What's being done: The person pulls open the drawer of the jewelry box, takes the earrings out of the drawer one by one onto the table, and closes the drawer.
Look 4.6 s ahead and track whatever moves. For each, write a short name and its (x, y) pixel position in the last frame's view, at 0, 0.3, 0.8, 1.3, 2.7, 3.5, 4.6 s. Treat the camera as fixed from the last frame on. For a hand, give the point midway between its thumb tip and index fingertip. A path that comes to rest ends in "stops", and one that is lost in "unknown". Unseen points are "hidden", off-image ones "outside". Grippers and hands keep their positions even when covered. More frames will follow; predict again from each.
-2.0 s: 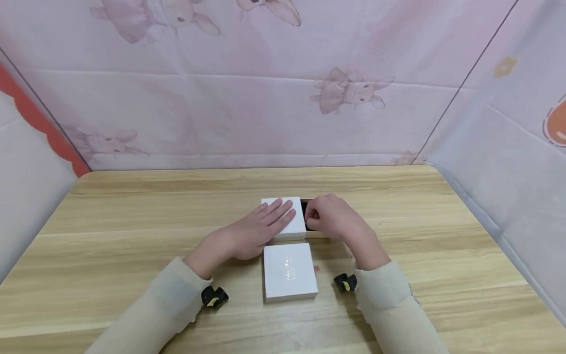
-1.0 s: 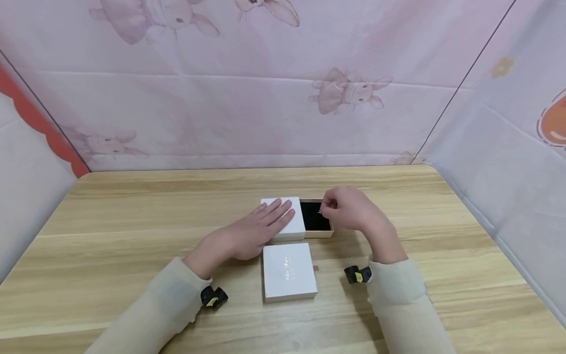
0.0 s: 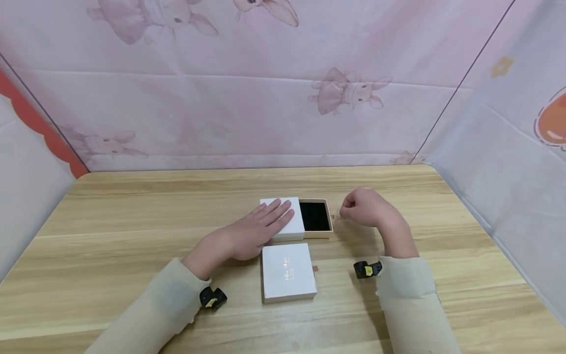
right hand: (342, 214) (345, 219) (344, 222) (345, 224) (331, 219) stops

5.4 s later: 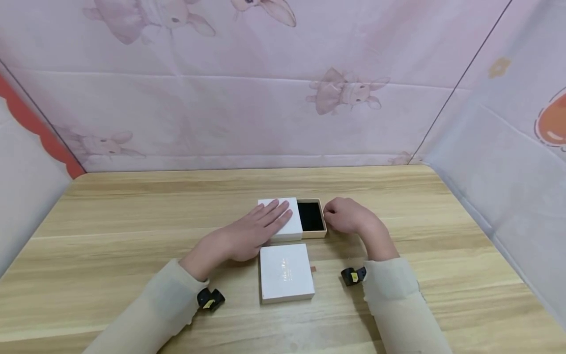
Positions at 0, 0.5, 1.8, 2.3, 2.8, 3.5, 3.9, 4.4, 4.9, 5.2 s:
right hand: (324, 219) (323, 219) (320, 218) (318, 219) (317, 219) (316, 219) (315, 219) stops

